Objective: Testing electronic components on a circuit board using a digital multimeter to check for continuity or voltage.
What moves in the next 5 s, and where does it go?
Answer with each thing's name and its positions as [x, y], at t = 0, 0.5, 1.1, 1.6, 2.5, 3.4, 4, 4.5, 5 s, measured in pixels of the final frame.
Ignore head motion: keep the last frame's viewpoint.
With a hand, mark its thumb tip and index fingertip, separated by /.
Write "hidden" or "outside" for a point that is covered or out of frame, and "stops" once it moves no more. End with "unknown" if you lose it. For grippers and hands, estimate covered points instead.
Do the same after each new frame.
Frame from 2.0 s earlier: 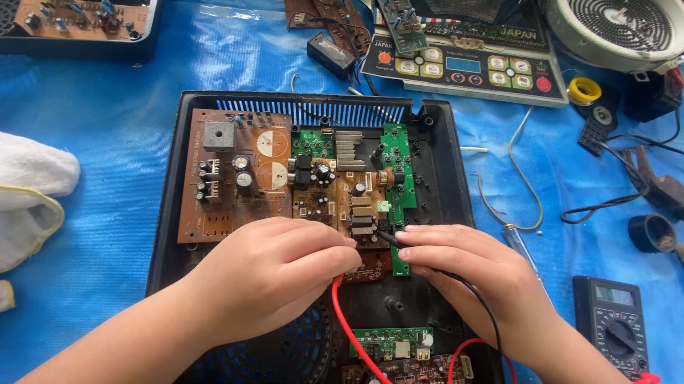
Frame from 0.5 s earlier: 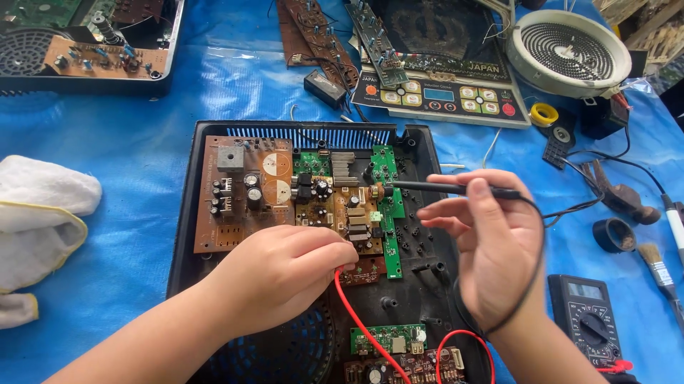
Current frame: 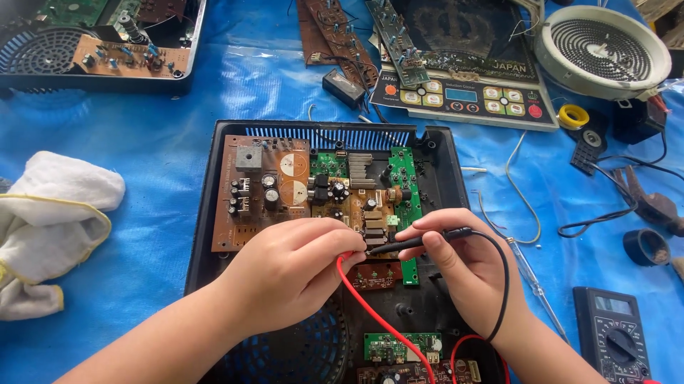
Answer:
red multimeter probe: [344, 256] [340, 238] [349, 253] [352, 257] [355, 260] [356, 262] [354, 261] [347, 244] [341, 251]
black multimeter probe: [411, 242] [397, 264] [386, 255] [392, 255] [393, 260] [394, 252] [401, 244] [440, 208] [425, 223]
right hand: [430, 235]/[414, 230] [395, 281]/[383, 256] [395, 270]/[376, 243] [396, 270]/[379, 241] [396, 271]/[378, 249] [394, 263]/[375, 242] [402, 255]/[387, 233] [457, 223]/[462, 211] [449, 239]/[435, 225]

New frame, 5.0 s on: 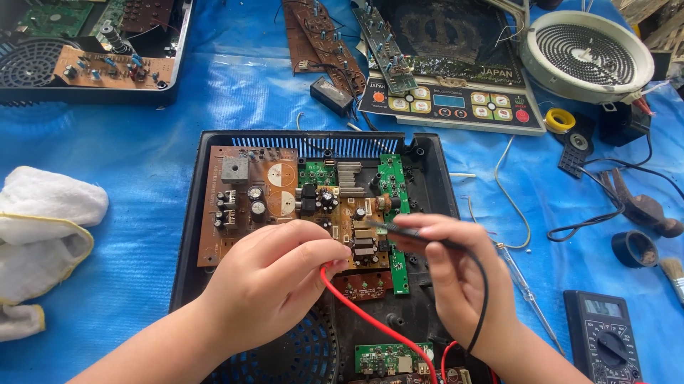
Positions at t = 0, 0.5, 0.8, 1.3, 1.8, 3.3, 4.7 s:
red multimeter probe: [327, 265] [328, 293] [344, 283] [349, 288] [344, 285] [347, 303] [343, 304]
black multimeter probe: [413, 234] [363, 265] [369, 269] [372, 270] [367, 271] [368, 303] [363, 300]
left hand: [332, 259]/[342, 254] [334, 280]/[347, 274] [343, 273]/[358, 271] [346, 271]/[355, 273] [343, 277]/[355, 270] [342, 286]/[348, 291] [339, 281]/[341, 293]
right hand: [437, 250]/[422, 235] [395, 284]/[373, 271] [392, 282]/[369, 272] [394, 281]/[369, 267] [393, 285]/[368, 271] [381, 333]/[362, 311] [388, 318]/[360, 311]

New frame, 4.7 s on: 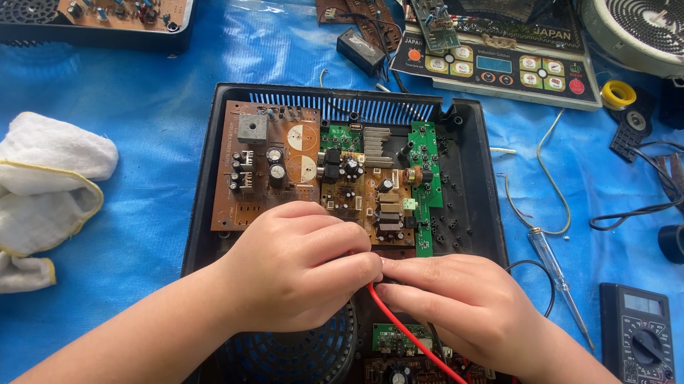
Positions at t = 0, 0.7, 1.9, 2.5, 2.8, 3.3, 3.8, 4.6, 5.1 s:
red multimeter probe: [371, 285] [365, 268] [359, 244] [359, 242] [359, 242] [357, 236] [357, 234] [345, 222] [314, 189]
black multimeter probe: [389, 281] [383, 269] [377, 265] [376, 261] [375, 265] [382, 258] [385, 257] [392, 235] [403, 232]
left hand: [369, 260]/[368, 272] [364, 250]/[356, 261] [361, 242]/[352, 245] [360, 240]/[350, 244] [362, 242]/[350, 243] [359, 237]/[350, 238] [360, 236]/[349, 237] [361, 231]/[348, 226] [329, 197]/[332, 194]
right hand: [416, 301]/[385, 291] [405, 300]/[388, 277] [400, 301]/[386, 279] [402, 293]/[391, 271] [400, 300]/[388, 275] [412, 290]/[405, 265] [414, 287]/[404, 262] [379, 252]/[366, 234] [410, 242]/[406, 224]

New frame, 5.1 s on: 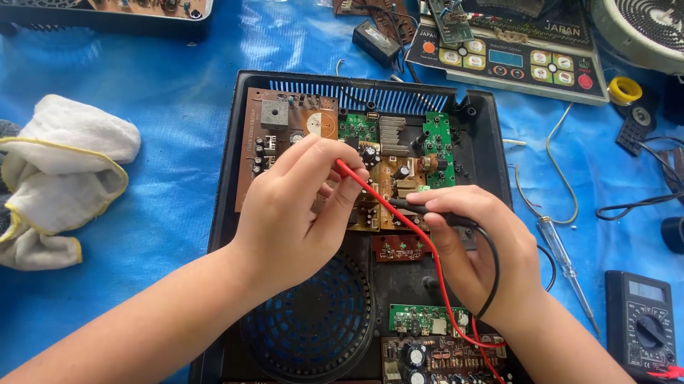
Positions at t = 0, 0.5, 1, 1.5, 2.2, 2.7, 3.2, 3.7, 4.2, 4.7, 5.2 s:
red multimeter probe: [342, 169] [351, 173] [370, 196] [374, 203] stops
black multimeter probe: [425, 211] [407, 225] [408, 223] [411, 225] stops
left hand: [357, 176]/[359, 174] [366, 182]/[365, 179] [381, 204]/[382, 199] [380, 207]/[383, 202] [379, 208]/[385, 203] [383, 209]/[386, 205] [385, 211]/[386, 208] [385, 211]/[386, 208] [385, 212]/[386, 207] [388, 212]/[385, 208] [382, 210]/[385, 205]
right hand: [432, 220]/[427, 204] [405, 236]/[393, 212] [408, 234]/[402, 212] stops

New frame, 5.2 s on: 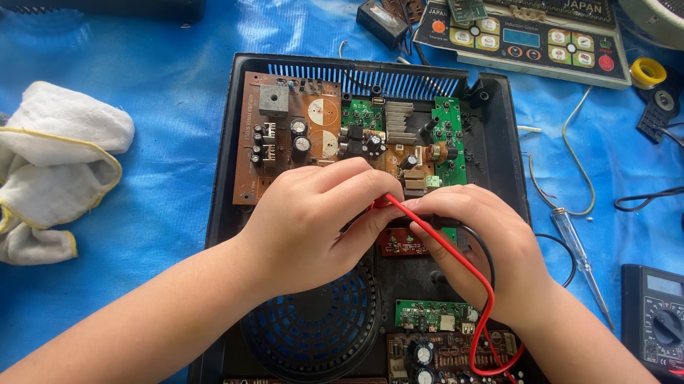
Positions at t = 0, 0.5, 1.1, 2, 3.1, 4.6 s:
right hand: [416, 230]/[408, 207] [413, 231]/[407, 212] [406, 239]/[405, 220] [412, 232]/[409, 213] [414, 232]/[411, 213] [435, 232]/[408, 215]

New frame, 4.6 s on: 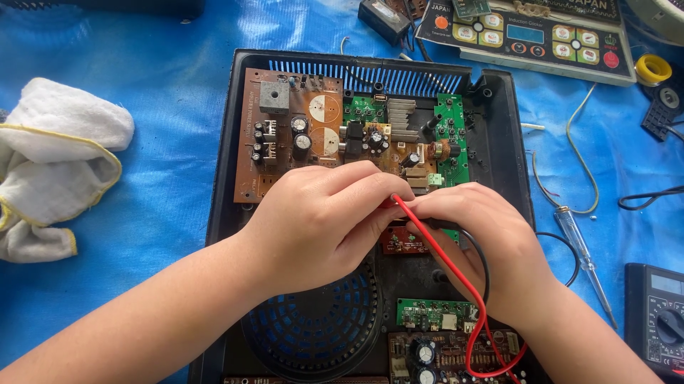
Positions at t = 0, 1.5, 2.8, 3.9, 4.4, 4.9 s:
black multimeter probe: [425, 222] [427, 221] [427, 224] [428, 236] [427, 244] [423, 245]
right hand: [438, 230]/[410, 213] [437, 229]/[407, 208] [416, 232]/[411, 211] [410, 242]/[405, 228] [407, 251]/[402, 238] [403, 255]/[400, 235]

